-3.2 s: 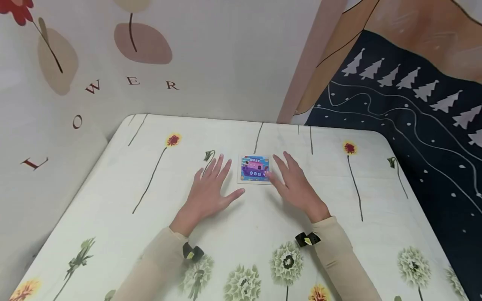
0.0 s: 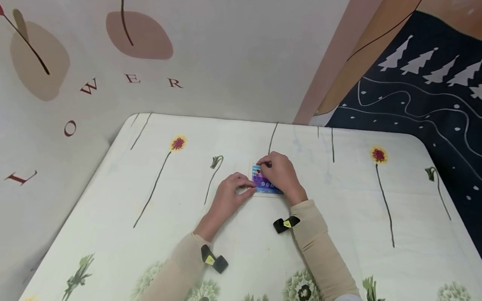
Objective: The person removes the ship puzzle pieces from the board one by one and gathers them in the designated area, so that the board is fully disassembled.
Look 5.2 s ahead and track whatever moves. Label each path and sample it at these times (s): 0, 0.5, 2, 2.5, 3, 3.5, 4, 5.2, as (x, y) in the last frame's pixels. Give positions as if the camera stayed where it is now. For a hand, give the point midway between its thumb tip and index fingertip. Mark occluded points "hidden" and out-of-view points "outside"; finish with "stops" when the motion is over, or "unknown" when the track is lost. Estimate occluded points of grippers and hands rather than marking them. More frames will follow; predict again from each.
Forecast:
light blue corner puzzle piece with dark spot: (256, 168) (256, 168) (256, 167) (256, 167) (256, 166) (257, 166) (257, 166) (303, 173)
right hand: (253, 165) (252, 164) (250, 164) (251, 164) (251, 164) (250, 164) (250, 163) (299, 167)

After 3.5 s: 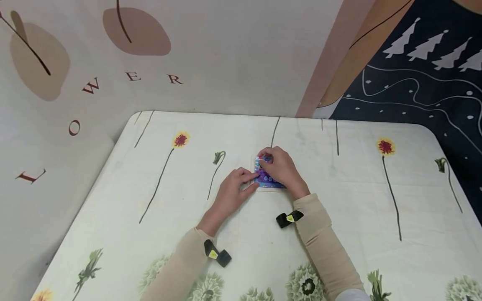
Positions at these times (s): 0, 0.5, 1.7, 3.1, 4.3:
light blue corner puzzle piece with dark spot: (258, 161) (259, 161) (306, 167) stops
right hand: (252, 160) (252, 159) (302, 162) (303, 163) (256, 164)

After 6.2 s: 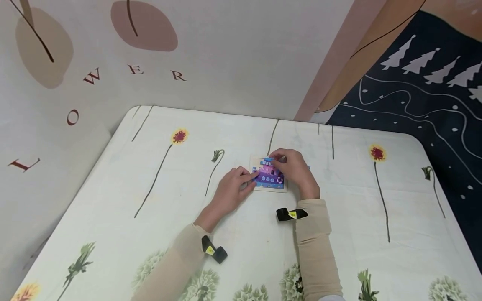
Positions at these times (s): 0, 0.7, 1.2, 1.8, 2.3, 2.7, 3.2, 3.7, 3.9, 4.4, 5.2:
blue and pink puzzle piece with cabin windows: (267, 162) (266, 161) (298, 164) (328, 175) stops
right hand: (264, 160) (265, 159) (297, 163) (326, 173) (326, 172) (325, 172) (321, 165) (268, 168) stops

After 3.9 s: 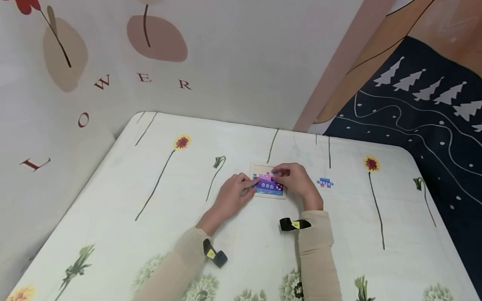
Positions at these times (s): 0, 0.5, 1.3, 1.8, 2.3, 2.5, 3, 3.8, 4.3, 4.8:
sky blue corner puzzle piece: (276, 171) (277, 169) (278, 170) (276, 168) (275, 167) (276, 168) (281, 168) (349, 185) stops
right hand: (266, 175) (267, 174) (268, 174) (269, 171) (272, 167) (273, 167) (278, 165) (347, 181) stops

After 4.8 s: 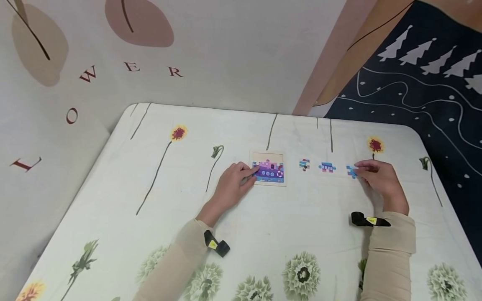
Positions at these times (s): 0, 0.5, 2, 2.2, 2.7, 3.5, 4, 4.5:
right hand: (350, 169) (319, 147) (252, 161) stops

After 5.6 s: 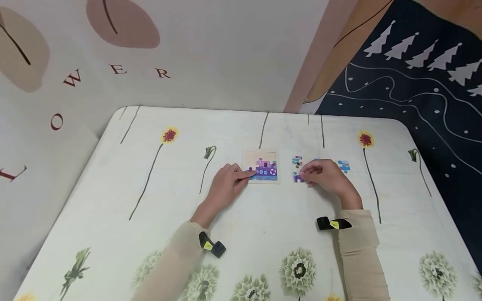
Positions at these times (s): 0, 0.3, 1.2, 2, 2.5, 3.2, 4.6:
pink and purple puzzle piece with portholes: (262, 166) (262, 166) (261, 166) (261, 165) (262, 164) (262, 163) (324, 178)
right hand: (296, 175) (296, 175) (254, 165) (254, 165) (253, 164) (254, 160) (320, 175)

